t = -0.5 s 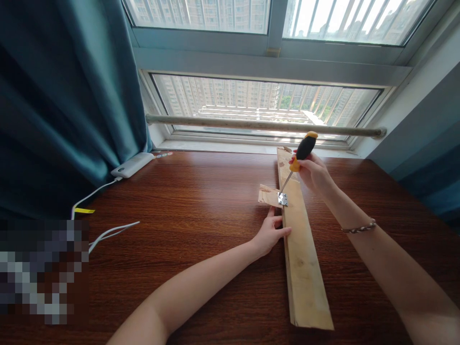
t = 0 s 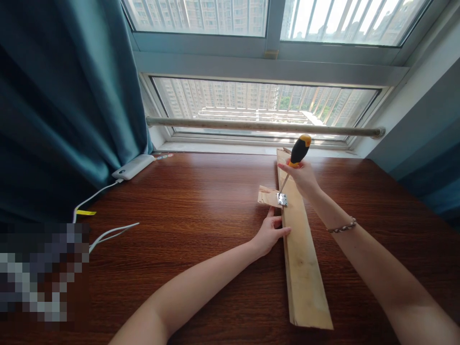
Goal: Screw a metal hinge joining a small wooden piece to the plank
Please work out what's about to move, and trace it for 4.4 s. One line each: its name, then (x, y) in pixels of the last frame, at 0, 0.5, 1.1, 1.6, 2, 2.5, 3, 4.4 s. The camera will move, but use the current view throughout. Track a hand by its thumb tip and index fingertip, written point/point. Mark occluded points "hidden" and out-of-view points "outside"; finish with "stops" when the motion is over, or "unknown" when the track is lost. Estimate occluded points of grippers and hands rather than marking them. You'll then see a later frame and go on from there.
black and yellow screwdriver: (295, 161) (289, 162) (303, 160) (300, 170) (300, 171) (298, 171) (300, 175) (307, 170)
right hand: (278, 166)/(287, 166) (285, 169)/(286, 159) (293, 154)/(298, 157) (291, 163)/(296, 167) (288, 167)/(294, 170) (291, 170)/(294, 168) (281, 178)/(292, 179) (297, 165)/(302, 174)

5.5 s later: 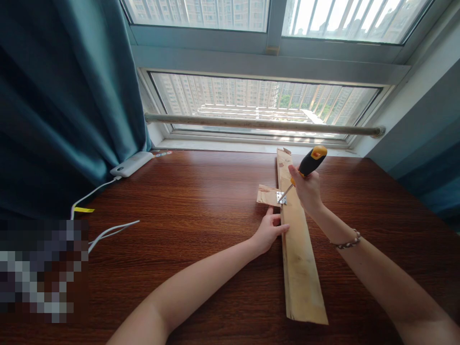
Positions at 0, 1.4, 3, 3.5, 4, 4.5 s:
black and yellow screwdriver: (302, 173) (346, 202) (348, 214) stops
right hand: (290, 168)/(297, 178) (330, 187)/(338, 195) (329, 196)/(348, 188) (310, 188)/(317, 184) (276, 219)/(282, 221) (294, 286)/(320, 260)

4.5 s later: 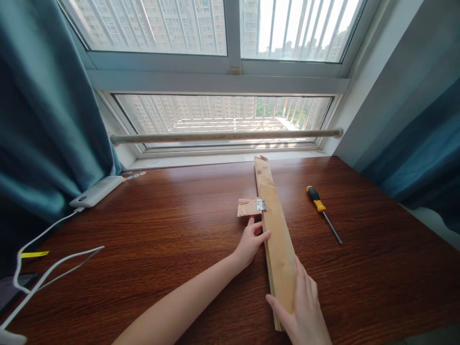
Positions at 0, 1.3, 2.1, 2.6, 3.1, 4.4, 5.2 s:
black and yellow screwdriver: (322, 210) (322, 210) (322, 210) (322, 210) (354, 206) (357, 202) (357, 202)
long wooden plank: (277, 239) (306, 224) (323, 218) (338, 215) (338, 214) (332, 213) (335, 210)
small wooden piece with metal hinge: (249, 207) (272, 200) (290, 200) (306, 197) (306, 196) (304, 197) (305, 193)
left hand: (273, 232)/(276, 225) (271, 203)/(274, 211) (285, 201)/(288, 204) (301, 198)/(306, 201) (301, 198)/(306, 201) (301, 197)/(306, 202) (301, 195)/(306, 199)
right hand: (277, 292)/(298, 260) (320, 277)/(333, 257) (341, 270)/(353, 251) (357, 262)/(369, 243) (356, 207)/(363, 201) (321, 213)/(329, 192) (326, 207)/(322, 194)

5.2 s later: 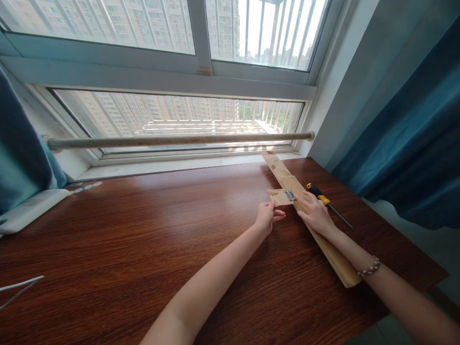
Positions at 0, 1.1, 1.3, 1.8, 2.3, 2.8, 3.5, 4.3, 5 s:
black and yellow screwdriver: (327, 202) (327, 202) (327, 202) (327, 202) (327, 202) (325, 203) (323, 179) (306, 184) (305, 177)
long wooden plank: (307, 213) (307, 217) (301, 222) (294, 226) (292, 226) stops
small wooden piece with metal hinge: (280, 197) (277, 198) (272, 201) (265, 201) (263, 200) stops
left hand: (276, 199)/(281, 204) (273, 199)/(279, 204) (268, 204)/(274, 209) (262, 202)/(269, 206) (261, 205)/(268, 206) stops
right hand: (300, 210)/(296, 196) (297, 210)/(294, 197) (293, 216)/(290, 202) (283, 216)/(281, 203) (280, 217)/(280, 204) (307, 193)/(311, 187) (327, 175)/(336, 171) (306, 183)/(316, 178) (301, 170)/(311, 173)

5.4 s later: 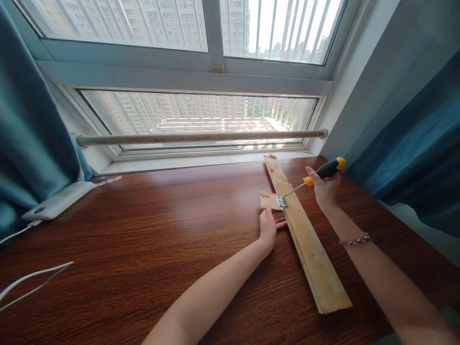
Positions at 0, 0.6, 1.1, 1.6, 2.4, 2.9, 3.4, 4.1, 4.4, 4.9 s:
black and yellow screwdriver: (314, 174) (307, 172) (310, 173) (322, 184) (334, 196) (335, 196) stops
small wooden piece with metal hinge: (271, 201) (271, 200) (271, 201) (271, 201) (271, 201) (271, 200) (271, 201) (272, 201) (273, 201) (280, 198)
left hand: (269, 205)/(278, 206) (269, 205)/(277, 207) (269, 205)/(277, 207) (269, 205)/(277, 207) (270, 204)/(278, 206) (270, 204)/(278, 206) (271, 205)/(278, 207) (271, 204)/(279, 206) (277, 204)/(281, 207) (295, 208)/(289, 202)

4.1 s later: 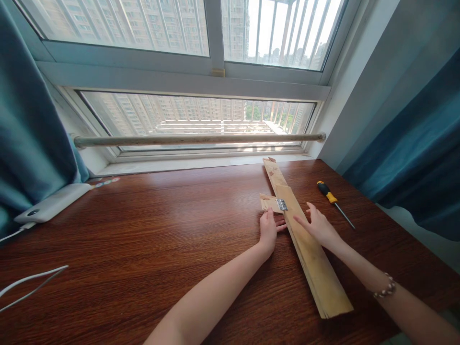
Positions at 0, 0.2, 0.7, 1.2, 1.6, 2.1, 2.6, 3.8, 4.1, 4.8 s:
long wooden plank: (302, 232) (303, 232) (310, 230) (321, 218) (320, 218) (319, 220) (317, 219) (333, 220) stops
small wooden piece with metal hinge: (271, 203) (272, 203) (280, 200) (301, 190) (310, 191) (309, 193) (308, 193) (319, 182) (322, 181) (312, 178)
left hand: (271, 207)/(278, 209) (277, 207)/(280, 210) (294, 211)/(289, 205) (309, 209)/(300, 197) (310, 207)/(303, 195) (315, 213)/(308, 200) (316, 215)/(308, 208) (330, 206)/(326, 202) (327, 208)/(325, 202) (319, 202)/(318, 199)
right hand: (298, 216)/(308, 201) (291, 230)/(302, 211) (300, 227)/(307, 210) (312, 221)/(322, 204) (312, 219)/(330, 194) (311, 216)/(318, 195) (309, 220)/(317, 196) (324, 178)/(320, 171) (335, 175)/(320, 174) (323, 175)/(315, 174)

